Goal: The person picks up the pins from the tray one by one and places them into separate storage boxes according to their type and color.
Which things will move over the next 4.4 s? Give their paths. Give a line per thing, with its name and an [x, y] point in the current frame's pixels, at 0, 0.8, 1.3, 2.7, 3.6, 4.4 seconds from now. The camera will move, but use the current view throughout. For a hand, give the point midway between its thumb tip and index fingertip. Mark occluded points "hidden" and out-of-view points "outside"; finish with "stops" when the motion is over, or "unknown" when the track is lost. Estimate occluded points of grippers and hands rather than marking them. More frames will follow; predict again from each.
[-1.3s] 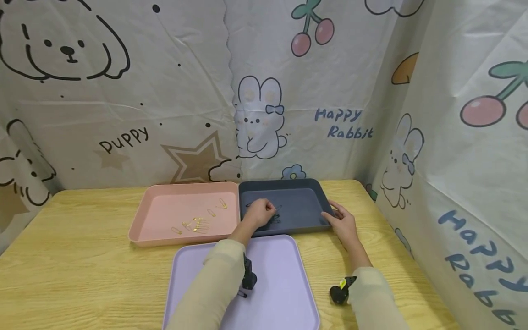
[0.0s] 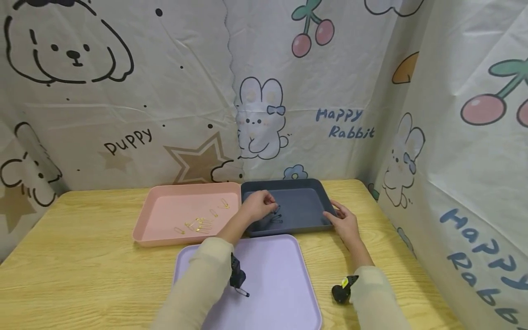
black safety pin: [242, 291] [242, 291] [242, 291] [243, 294] [252, 275] [275, 225]
left hand: [275, 203] [266, 210] [261, 223] [239, 290] [246, 271] [269, 226]

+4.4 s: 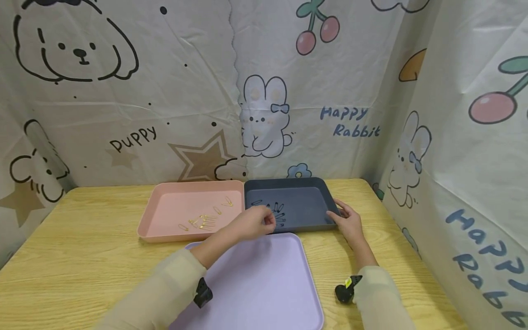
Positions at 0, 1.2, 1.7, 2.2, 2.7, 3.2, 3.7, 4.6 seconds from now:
black safety pin: [278, 224] [295, 210] [297, 210] [295, 213] [295, 213] [294, 213] stops
left hand: [271, 225] [289, 212] [291, 212] [289, 214] [290, 214] [288, 213] [285, 210] [267, 204]

